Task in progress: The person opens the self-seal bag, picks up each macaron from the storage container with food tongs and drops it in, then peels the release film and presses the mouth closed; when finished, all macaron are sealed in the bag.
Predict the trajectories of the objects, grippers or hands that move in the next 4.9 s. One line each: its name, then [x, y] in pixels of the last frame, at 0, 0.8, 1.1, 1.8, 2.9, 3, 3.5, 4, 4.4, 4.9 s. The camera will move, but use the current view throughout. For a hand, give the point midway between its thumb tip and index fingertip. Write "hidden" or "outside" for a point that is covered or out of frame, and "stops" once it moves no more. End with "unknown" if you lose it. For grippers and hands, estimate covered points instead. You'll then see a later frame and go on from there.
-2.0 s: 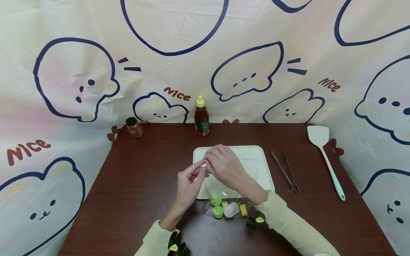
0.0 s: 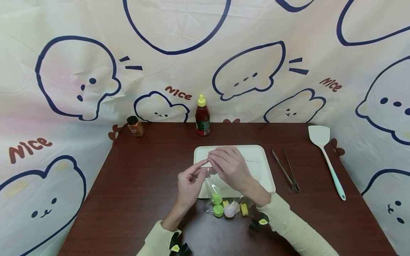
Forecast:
thin clear release film strip: hidden [221, 156] [224, 154] [241, 148] [279, 150] [284, 149] [313, 163] [309, 156] [302, 183] [302, 183]
right hand: [204, 158] [217, 151] [222, 148] [246, 140] [305, 137] [312, 137] [322, 143] [316, 143] [300, 139] [267, 145]

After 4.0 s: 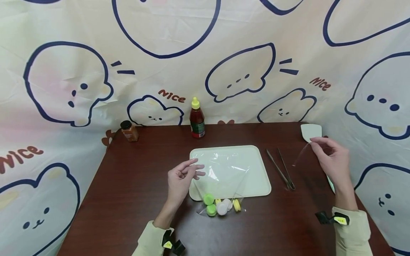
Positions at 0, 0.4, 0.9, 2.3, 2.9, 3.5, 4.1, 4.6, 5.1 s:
thin clear release film strip: [302, 154] [296, 185] stops
left hand: [194, 163] [193, 163] [194, 162] [194, 165] [193, 168] [198, 169] [198, 166] [197, 170] [198, 171]
right hand: [308, 141] [292, 138] [262, 145] [239, 166] [241, 169] [240, 171] [241, 167] [238, 168] [214, 166]

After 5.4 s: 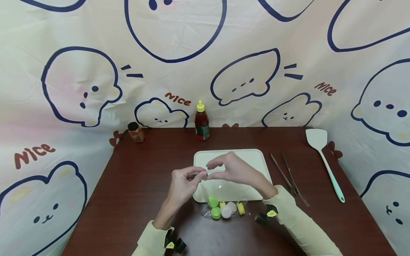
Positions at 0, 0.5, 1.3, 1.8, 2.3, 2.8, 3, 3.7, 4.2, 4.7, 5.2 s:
right hand: [203, 174] [203, 179] [206, 177] [207, 177] [211, 177] [213, 177] [214, 177] [216, 177] [219, 177] [225, 178] [230, 177]

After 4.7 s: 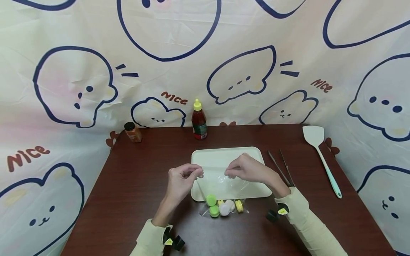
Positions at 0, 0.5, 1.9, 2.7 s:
clear self-seal bag of macarons: [223, 193] [223, 192] [216, 202] [155, 214]
left hand: [199, 170] [197, 170] [186, 187] [128, 189]
right hand: [223, 176] [228, 175] [230, 191] [173, 194]

